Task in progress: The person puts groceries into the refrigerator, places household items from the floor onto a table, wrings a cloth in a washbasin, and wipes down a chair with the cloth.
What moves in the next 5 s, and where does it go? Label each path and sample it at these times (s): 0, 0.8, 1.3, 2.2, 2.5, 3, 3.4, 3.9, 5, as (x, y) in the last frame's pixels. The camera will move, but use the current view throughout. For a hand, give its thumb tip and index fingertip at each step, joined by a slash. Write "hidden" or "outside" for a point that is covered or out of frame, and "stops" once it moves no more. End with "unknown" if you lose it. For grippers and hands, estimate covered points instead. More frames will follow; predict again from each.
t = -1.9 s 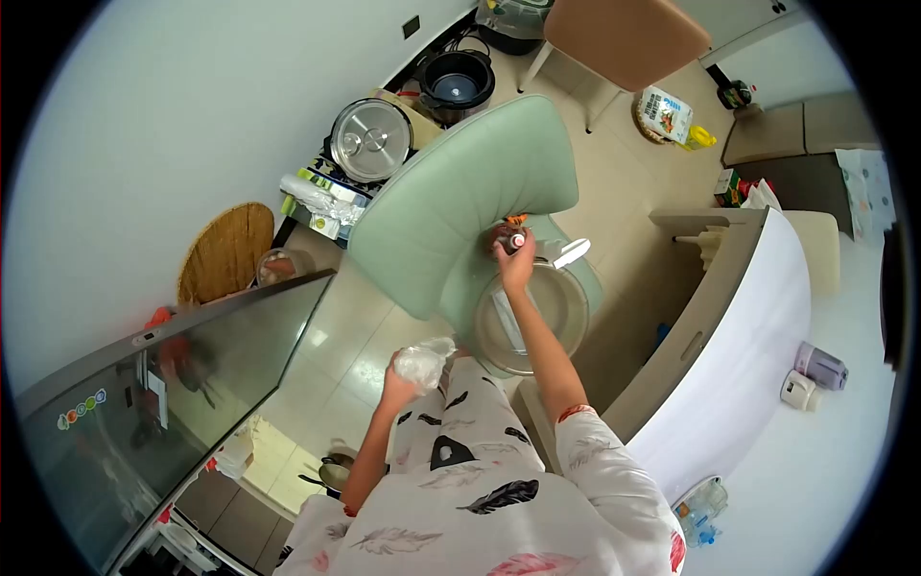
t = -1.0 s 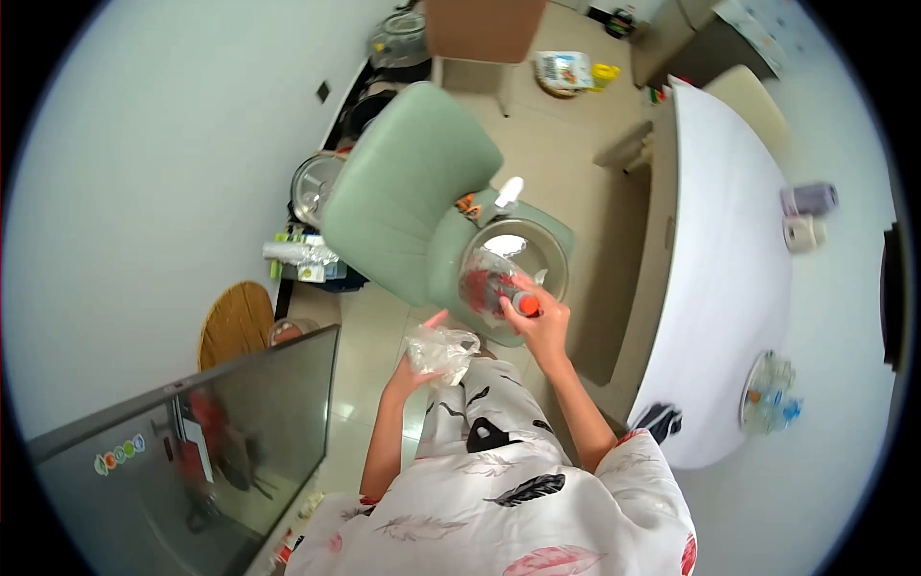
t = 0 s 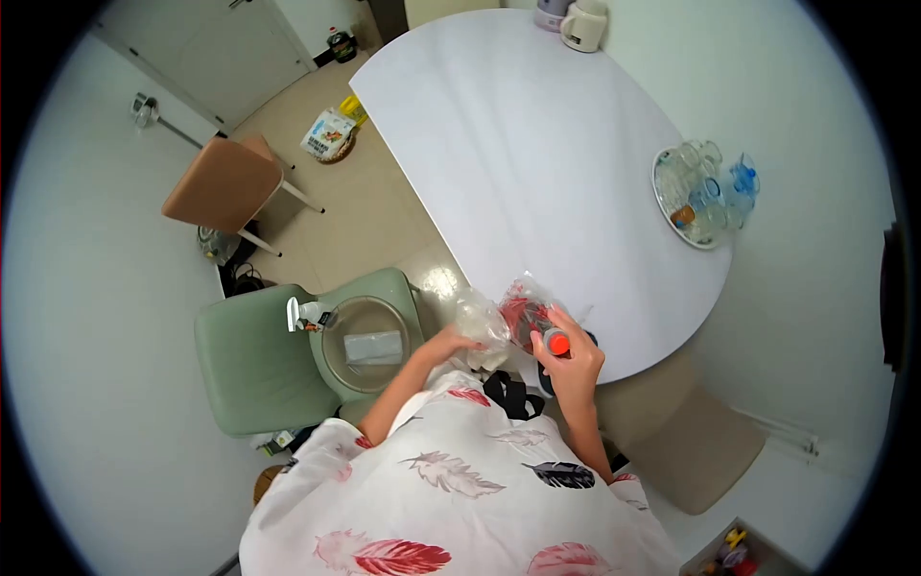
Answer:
red-capped bottle wrapped in a plastic bag: (532, 324) (316, 86) (247, 52) outside outside (279, 14) (282, 6) outside outside
small clear plastic bag of white food: (479, 331) (324, 161) (263, 103) (250, 14) (252, 15) (268, 20) (271, 11) outside outside
left hand: (479, 346)/(489, 327) (316, 166)/(329, 151) (256, 97)/(266, 91) (257, 10)/(262, 8) (236, 30)/(240, 29) (224, 47)/(227, 48) (229, 31)/(231, 32) (247, 6)/(252, 5) outside
right hand: (540, 338)/(555, 315) (321, 86)/(325, 71) (246, 56)/(247, 48) outside outside outside outside outside outside

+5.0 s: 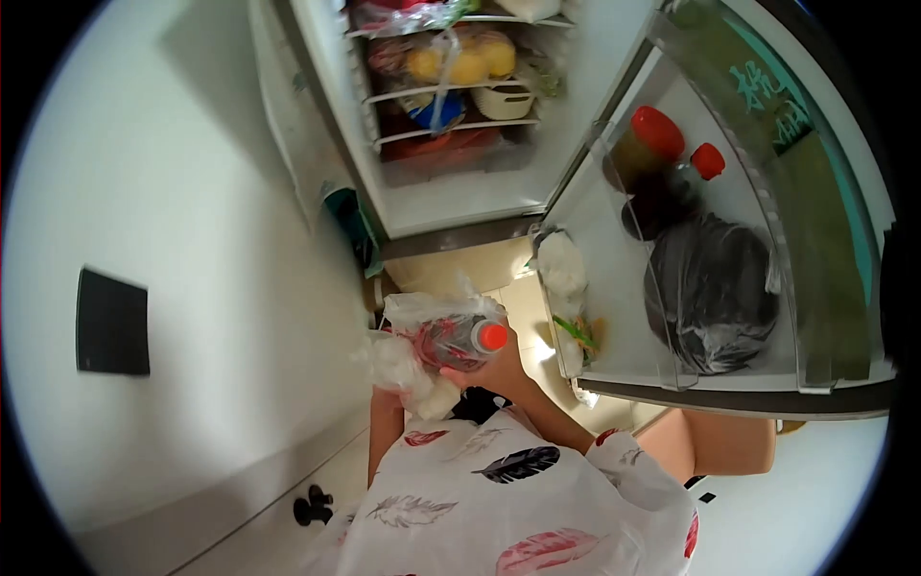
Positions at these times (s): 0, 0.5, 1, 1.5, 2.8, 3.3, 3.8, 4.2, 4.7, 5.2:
red-capped bottle wrapped in a plastic bag: (455, 340) (539, 247) (533, 236) (518, 201) (541, 237) (579, 318) (562, 272) (603, 252) (680, 337) hidden
small clear plastic bag of white food: (409, 377) (447, 294) (443, 245) (432, 229) (458, 223) (508, 259) (488, 242) (494, 227) (580, 219) (611, 234)
left hand: (399, 391)/(403, 366) (444, 287)/(455, 268) (446, 250)/(470, 237) (435, 240)/(469, 227) (451, 232)/(477, 209) (501, 269)/(523, 253) (486, 255)/(502, 234) (485, 238)/(503, 217) (577, 227)/(597, 207) (597, 241)/(621, 222)
right hand: (442, 376)/(472, 303) (527, 263)/(562, 227) (540, 234)/(563, 220) (504, 207)/(546, 187) (526, 239)/(566, 227) (570, 312)/(604, 319) (546, 275)/(587, 269) (578, 264)/(641, 251) (670, 347)/(713, 357) unknown

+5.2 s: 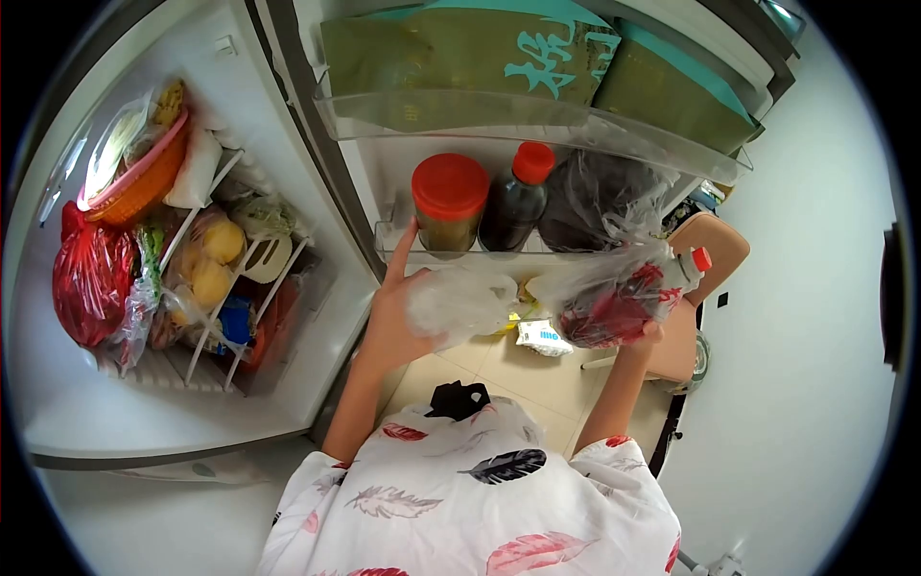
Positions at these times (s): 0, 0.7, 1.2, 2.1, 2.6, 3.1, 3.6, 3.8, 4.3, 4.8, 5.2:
red-capped bottle wrapped in a plastic bag: hidden hidden hidden (170, 339) (213, 383) (240, 389) (272, 371) (279, 358) (294, 329) (303, 324) (303, 324)
small clear plastic bag of white food: (453, 302) (448, 294) (462, 294) (345, 406) (358, 407) (350, 416) (333, 423) (326, 424) (322, 393) (376, 370) (471, 321)
left hand: (448, 325)/(449, 280) (452, 310)/(459, 255) (451, 316)/(444, 272) (307, 440)/(291, 422) (306, 450)/(296, 430) (311, 445)/(292, 426) (304, 435)/(286, 422) (293, 431)/(278, 418) (264, 399)/(270, 385) (330, 358)/(344, 348) (432, 314)/(443, 306)

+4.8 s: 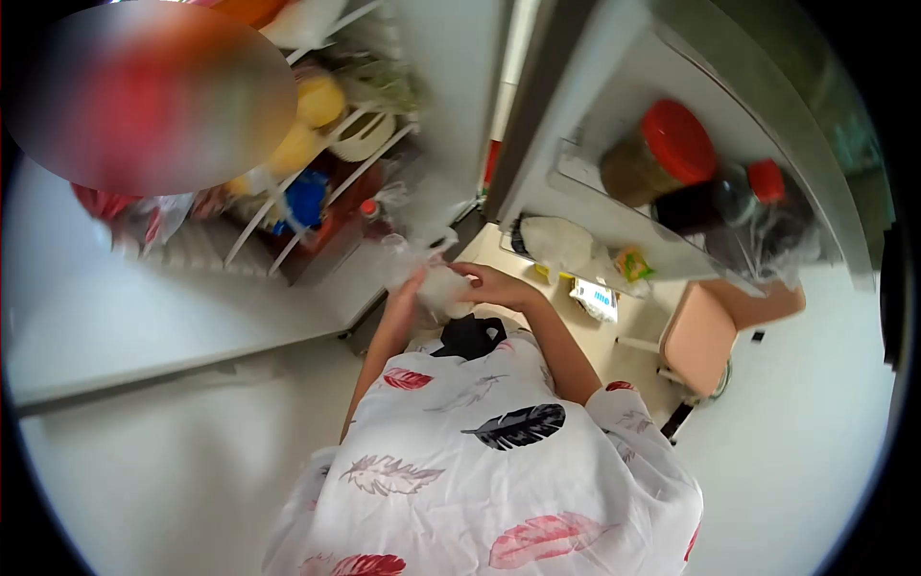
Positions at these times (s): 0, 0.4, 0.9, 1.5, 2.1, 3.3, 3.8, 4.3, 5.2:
red-capped bottle wrapped in a plastic bag: (386, 213) (386, 213) (386, 213) (386, 213) (385, 223) (554, 290) (784, 283) (774, 264) (775, 245)
small clear plastic bag of white food: (436, 282) (562, 262) (593, 252) (601, 267) stops
clear bag of dark dried seaweed: (767, 240) (767, 240) (767, 240) (767, 240) (758, 237) (786, 305) (817, 356) (817, 315) (809, 279)
left hand: (419, 268)/(434, 259) (549, 253)/(557, 247) (575, 264)/(576, 231) (398, 275)/(369, 264) (406, 229)/(359, 216) (559, 350)/(548, 249) (764, 323)/(783, 232) (750, 294)/(768, 208) (762, 277)/(779, 218)
right hand: (458, 299)/(450, 269) (574, 287)/(582, 267) (613, 276)/(642, 257) (746, 243)/(782, 256) (775, 218)/(819, 242) (788, 329)/(817, 325) (813, 385)/(825, 396) (806, 333)/(828, 342) (799, 277)/(813, 273)

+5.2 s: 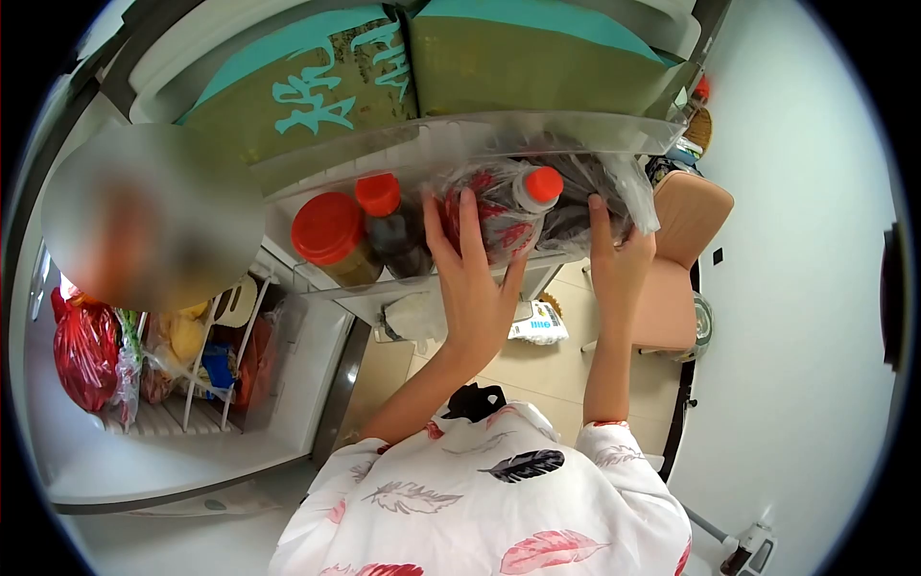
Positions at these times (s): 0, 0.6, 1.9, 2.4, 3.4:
red-capped bottle wrapped in a plastic bag: (499, 210) (489, 199) (438, 198) stops
upper refrigerator door: (424, 158) (424, 158) (424, 158) (420, 131) (521, 258)
clear bag of dark dried seaweed: (590, 199) (579, 189) (554, 185) (548, 176) (548, 176)
left hand: (524, 246)/(461, 190) (510, 259)/(449, 185) (315, 274)/(294, 248) (450, 303)/(461, 295) outside
right hand: (594, 204)/(622, 182) (495, 218)/(522, 171) (606, 211)/(612, 209) (649, 175)/(634, 157) (612, 387)/(598, 379)

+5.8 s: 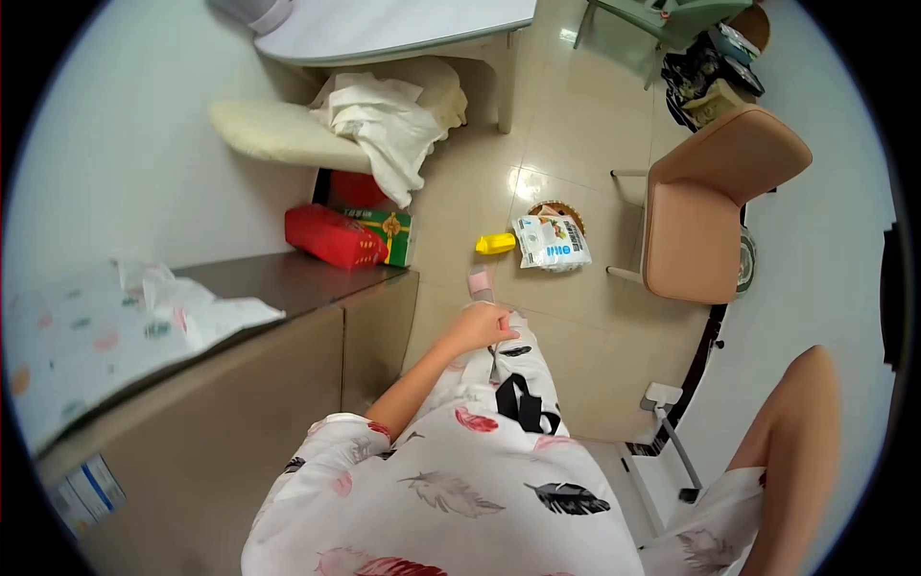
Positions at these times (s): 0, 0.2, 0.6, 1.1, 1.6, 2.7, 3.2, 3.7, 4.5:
yellow detergent bottle: (495, 243) (495, 243) (495, 243) (497, 241) (487, 244) (413, 203) (398, 264) (483, 318) (592, 348)
woven basket with a white pack of food covers: (551, 238) (551, 238) (551, 238) (551, 239) (548, 235) (517, 165) (528, 174) (523, 155) (498, 142)

